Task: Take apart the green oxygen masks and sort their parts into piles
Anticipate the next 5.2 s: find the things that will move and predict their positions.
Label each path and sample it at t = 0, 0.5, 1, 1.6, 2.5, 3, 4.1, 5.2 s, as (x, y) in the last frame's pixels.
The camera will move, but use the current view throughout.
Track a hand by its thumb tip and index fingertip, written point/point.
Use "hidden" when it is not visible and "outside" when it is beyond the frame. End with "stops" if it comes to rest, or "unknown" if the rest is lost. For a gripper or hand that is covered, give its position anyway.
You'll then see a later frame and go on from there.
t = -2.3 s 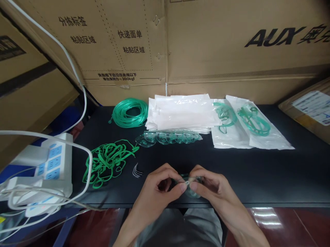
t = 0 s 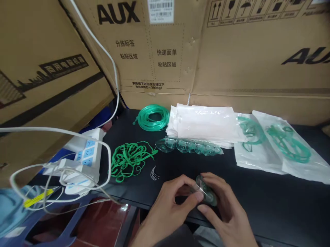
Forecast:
clear green oxygen mask: (205, 191) (202, 188) (202, 187) (241, 187) (247, 188) (247, 188) (232, 183) (226, 181)
green elastic strap: hidden (131, 159) (161, 163) (221, 171) (192, 169) (194, 163) (193, 164) (196, 163)
left hand: (203, 193)/(202, 196) (136, 166)/(134, 162) unknown
right hand: (202, 199)/(205, 181) (200, 193)/(197, 179) (200, 192)/(197, 179) (236, 191)/(235, 177) (218, 191)/(212, 191) (222, 194)/(217, 193) (237, 185)/(237, 173) (231, 185)/(231, 175)

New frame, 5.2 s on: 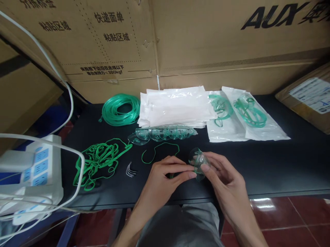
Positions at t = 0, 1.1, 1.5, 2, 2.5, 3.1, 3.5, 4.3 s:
clear green oxygen mask: (199, 161) (196, 165) (190, 165) (195, 165) (199, 166) (196, 169) (193, 174) (193, 180)
green elastic strap: (169, 151) (175, 162) (174, 157) (174, 153) (174, 152) (175, 152) (172, 151) (170, 149)
left hand: (195, 174)/(198, 172) (193, 175)/(197, 174) (188, 175)/(192, 173) (145, 159)/(143, 155) (152, 157)/(154, 157) (179, 164)/(183, 163) (182, 169)/(187, 163) (185, 172)/(189, 168)
right hand: (202, 165)/(203, 155) (211, 173)/(208, 177) (219, 172)/(220, 168) (199, 176)/(201, 157) (205, 169)/(203, 158) (197, 176)/(197, 159) (194, 180)/(192, 167) (192, 170)/(190, 173)

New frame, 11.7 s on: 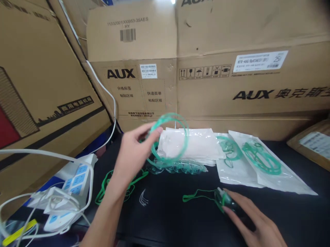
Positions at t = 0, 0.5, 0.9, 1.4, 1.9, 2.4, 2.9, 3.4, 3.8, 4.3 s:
clear green oxygen mask: (227, 202) (257, 206) (236, 224) (221, 221) (221, 229) (221, 238) (223, 243) (221, 241) (221, 235) (222, 232)
green elastic strap: (197, 196) (222, 192) (212, 188) (206, 183) (211, 187) (215, 190) (214, 190) (214, 189) (210, 184) (207, 186)
coiled green oxygen tube: (168, 141) (203, 211) (198, 209) (193, 212) (192, 205) (192, 204) (193, 204) (192, 203) (192, 201) (188, 199)
left hand: (162, 128)/(160, 126) (186, 227)/(189, 205) (192, 236)/(192, 231) (191, 228)/(193, 229) (190, 218)/(198, 214) (191, 220)/(200, 216) (192, 222)/(200, 219) (191, 220)/(199, 215) (190, 217)/(198, 214) (189, 213)/(197, 212)
right hand: (229, 209)/(224, 191) (254, 211)/(252, 195) (229, 220)/(231, 205) (217, 215)/(216, 203) unknown

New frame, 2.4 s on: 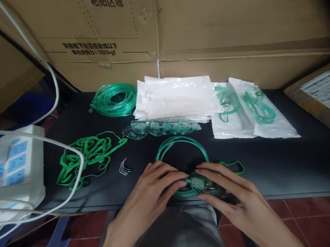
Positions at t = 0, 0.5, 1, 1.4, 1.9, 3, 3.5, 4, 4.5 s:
green elastic strap: (233, 167) (229, 166) (229, 163) (222, 158) (218, 162) (203, 193) (235, 168) (198, 190) (200, 195)
coiled green oxygen tube: (181, 166) (182, 166) (181, 165) (181, 164) (177, 164) (177, 164) (176, 164) (174, 164) (173, 165)
left hand: (180, 182)/(190, 177) (181, 183)/(190, 180) (180, 181)/(189, 176) (179, 180)/(188, 176) (179, 177)/(187, 175) (177, 174)/(185, 177) (178, 174)/(184, 182) (173, 172)/(184, 176) (177, 176)/(186, 173)
right hand: (201, 194)/(195, 174) (203, 192)/(190, 173) (208, 193)/(190, 172) (199, 192)/(193, 171) (193, 185)/(190, 175) (191, 184)/(188, 175) (193, 189)/(188, 172) (188, 181)/(186, 174) (194, 180)/(196, 189)

